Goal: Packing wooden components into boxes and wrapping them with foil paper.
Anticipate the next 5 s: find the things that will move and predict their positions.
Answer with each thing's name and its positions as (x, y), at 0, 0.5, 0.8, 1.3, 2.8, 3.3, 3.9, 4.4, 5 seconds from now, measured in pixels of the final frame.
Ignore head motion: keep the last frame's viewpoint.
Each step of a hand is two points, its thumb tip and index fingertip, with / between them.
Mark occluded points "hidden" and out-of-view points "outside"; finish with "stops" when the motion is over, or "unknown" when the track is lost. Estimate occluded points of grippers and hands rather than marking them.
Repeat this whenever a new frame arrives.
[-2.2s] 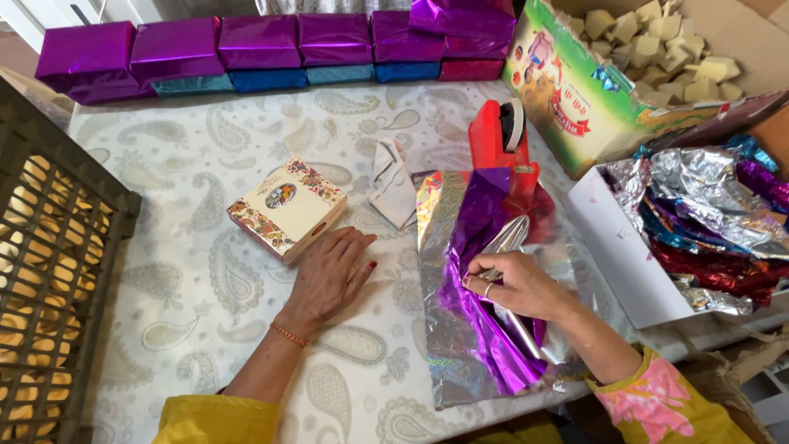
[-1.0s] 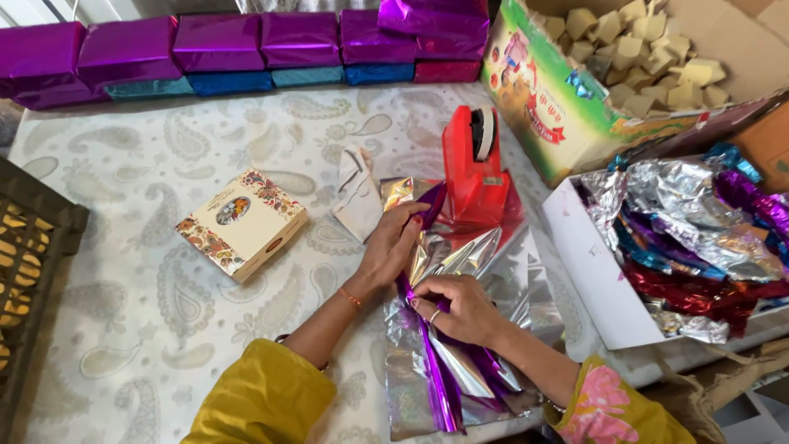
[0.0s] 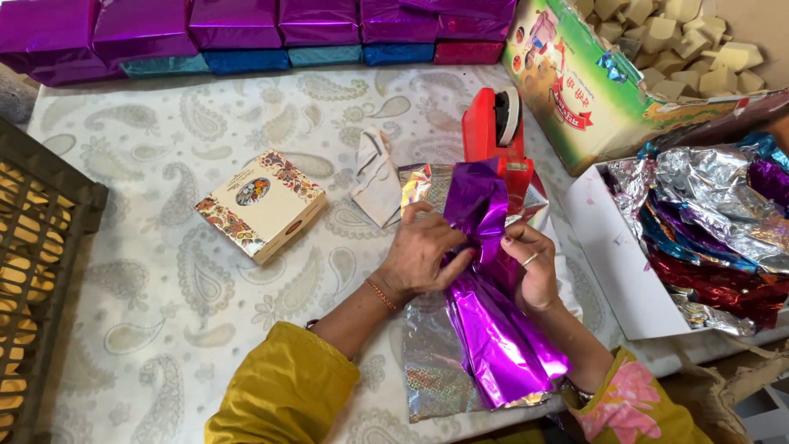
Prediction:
purple and silver foil sheet: (487, 290) (480, 304) (474, 283) (474, 296) (471, 283) (472, 273) (452, 246) (340, 193) (240, 176)
red tape dispenser: (496, 139) (496, 139) (496, 139) (496, 139) (502, 154) (503, 153) (502, 155) (501, 151) (491, 148)
left hand: (471, 256)/(464, 243) (450, 227)/(453, 205) (476, 249)/(451, 213) (464, 252)/(452, 238) (437, 218)/(434, 222) (414, 201)/(414, 206) (362, 172)/(373, 166) (239, 140)/(249, 131) (111, 143)/(107, 120)
right hand: (508, 241)/(505, 244) (466, 273)/(466, 277) (441, 302)/(446, 294) (475, 252)/(474, 258) (492, 188)/(539, 150) (495, 190)/(534, 153) (494, 192)/(536, 153) (478, 219)/(504, 165) (442, 250)/(438, 218)

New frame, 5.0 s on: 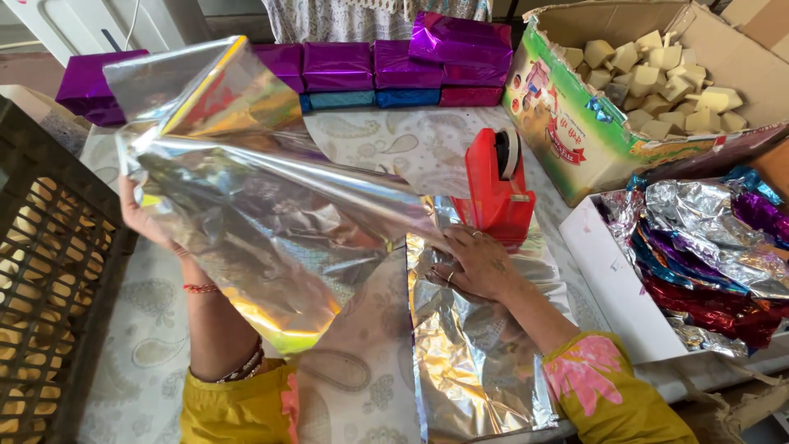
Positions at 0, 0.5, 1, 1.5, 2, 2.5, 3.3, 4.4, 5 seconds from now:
purple and silver foil sheet: (259, 197) (406, 263) (431, 290) (419, 305) (419, 301) (388, 310) (387, 309) (396, 317) (392, 312)
cream floral gift box: (260, 233) (260, 233) (260, 233) (260, 233) (260, 233) (260, 233) (274, 239) stops
left hand: (152, 166)/(150, 146) (339, 185)/(345, 172) (374, 204)/(375, 197) (435, 269)/(445, 239) (408, 299)/(414, 266) (357, 243)/(351, 215) (281, 225)/(241, 219) (278, 226)/(256, 230) (281, 227)/(254, 226)
right hand: (442, 272)/(438, 241) (458, 253)/(454, 223) (464, 240)/(463, 218) (486, 218)/(479, 205) (482, 279)/(494, 231) (407, 295)/(401, 257) (409, 297)/(404, 262) (401, 290)/(402, 260) (386, 281)/(396, 257)

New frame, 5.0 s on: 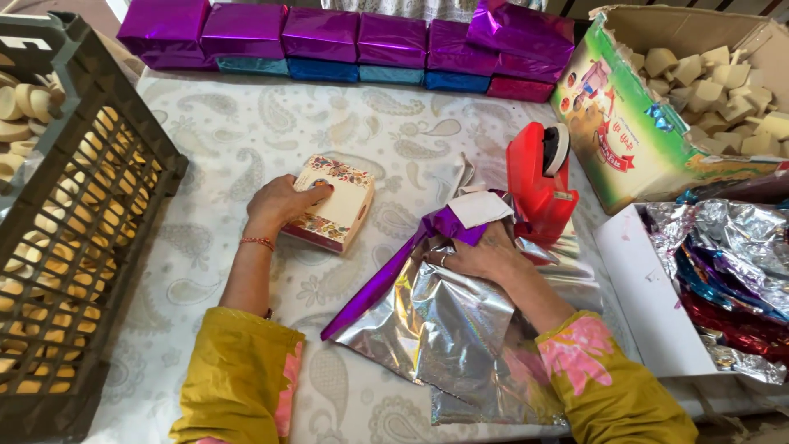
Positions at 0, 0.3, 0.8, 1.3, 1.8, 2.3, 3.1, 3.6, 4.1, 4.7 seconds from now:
purple and silver foil sheet: (432, 290) (432, 291) (451, 298) (449, 300) (450, 304) (449, 295) (429, 278) (431, 275) (425, 277) (419, 286)
cream floral gift box: (329, 203) (345, 202) (341, 199) (341, 199) (341, 199) (341, 199) (341, 199) (341, 199) (341, 199) (334, 202)
white cloth: (472, 197) (472, 197) (474, 198) (529, 126) (594, 219) stops
left hand: (330, 193)/(300, 190) (348, 178)/(323, 141) (469, 190)/(441, 181) (514, 124)/(498, 119) (588, 217)/(583, 173) (445, 294)/(449, 282) (423, 279)/(425, 240) (424, 288)/(422, 237) (368, 228)/(341, 178) (337, 214)/(296, 173)
right hand: (430, 259)/(441, 237) (429, 257)/(439, 239) (429, 259)/(440, 234) (424, 262)/(431, 232) (431, 259)/(435, 230) (428, 247)/(428, 233) (450, 217)/(461, 215) (434, 241)/(431, 207) stops

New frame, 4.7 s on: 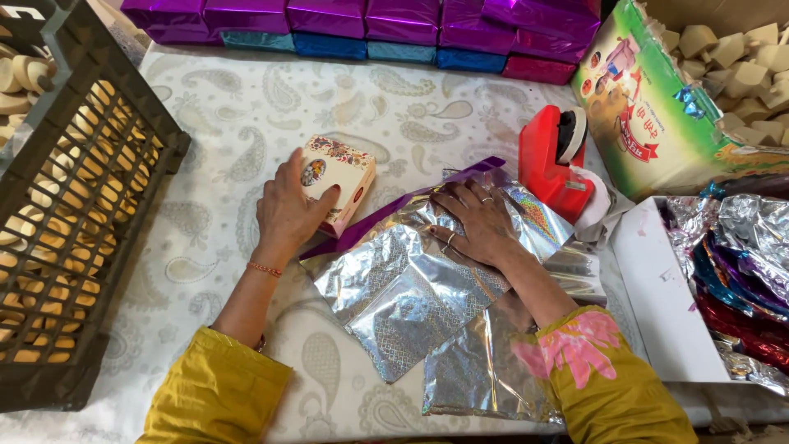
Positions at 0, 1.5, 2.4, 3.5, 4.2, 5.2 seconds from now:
purple and silver foil sheet: (419, 271) (424, 275) (426, 293) (410, 265) (419, 273) (412, 280)
cream floral gift box: (330, 183) (374, 189) (430, 223) (476, 182) (453, 192) (426, 225)
left hand: (338, 195)/(299, 152) (365, 209)/(358, 156) (423, 237)/(414, 198) (413, 229)/(414, 209) (395, 232)/(393, 198) (408, 205)/(402, 190)
right hand: (435, 231)/(438, 196) (435, 232)/(439, 195) (481, 187)/(471, 180) (489, 185)/(494, 162) (463, 218)/(480, 175) (424, 253)/(406, 221)

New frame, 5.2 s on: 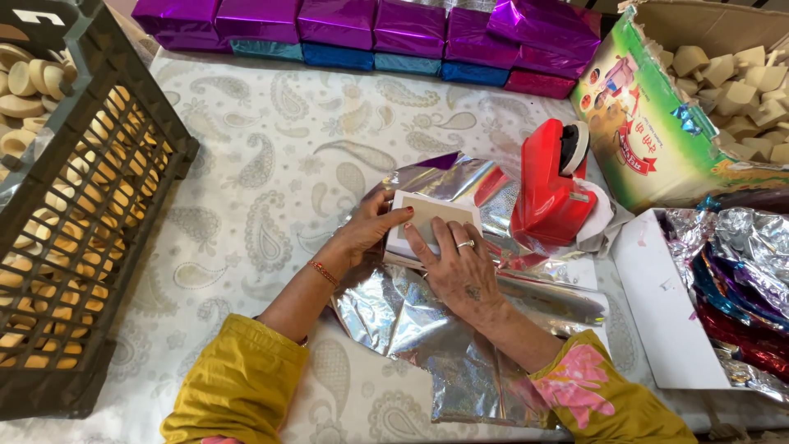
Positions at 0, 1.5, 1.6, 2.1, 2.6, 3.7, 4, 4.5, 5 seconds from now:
purple and silver foil sheet: (413, 284) (419, 260) (419, 260) (424, 269) (429, 272) (417, 270) (417, 266) (430, 252) (429, 255)
cream floral gift box: (432, 228) (443, 214) (445, 213) (454, 203) (441, 211) (432, 224) (440, 218) (458, 203) (449, 211)
left hand: (411, 210)/(404, 195) (383, 217)/(384, 189) (385, 237)/(390, 205) (400, 254)/(385, 233) (377, 238)/(368, 210) (373, 229)/(349, 181) (374, 232)/(361, 206) (382, 258)/(380, 202) (384, 263)/(364, 182)
right hand: (427, 257)/(410, 225) (476, 205)/(476, 198) (479, 203)/(479, 197) (488, 197)/(490, 191) (475, 204)/(478, 198) (463, 212)/(462, 206) (472, 209)/(473, 201) (493, 197)/(483, 193) (482, 205)/(479, 198)

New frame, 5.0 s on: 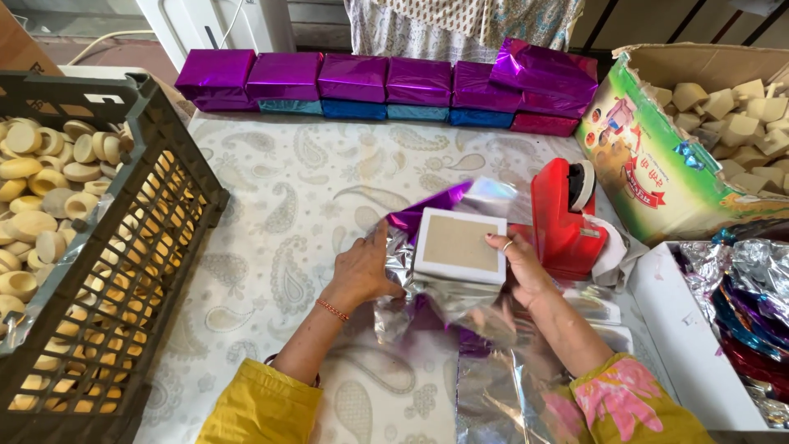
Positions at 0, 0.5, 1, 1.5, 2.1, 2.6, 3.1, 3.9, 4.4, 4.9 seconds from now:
purple and silver foil sheet: (444, 290) (449, 289) (447, 299) (455, 300) (453, 305) (454, 315) (459, 318) (460, 314) (459, 315) (451, 319)
cream floral gift box: (461, 245) (475, 233) (465, 246) (474, 242) (469, 241) (454, 264) (450, 269) stops
left hand: (399, 299)/(378, 222) (408, 294)/(420, 261) (418, 309)/(397, 220) (417, 276)/(417, 264) (426, 299)/(413, 220) (388, 254)/(384, 206) (397, 240)/(402, 223) (412, 240)/(409, 209) (400, 238)/(403, 224) (394, 236)/(394, 228)
right hand: (493, 239)/(490, 232) (509, 229)/(500, 227) (497, 236)/(487, 230) (505, 232)/(503, 224) (502, 231)/(493, 219) (480, 250)/(475, 239) (478, 253)/(474, 238) stops

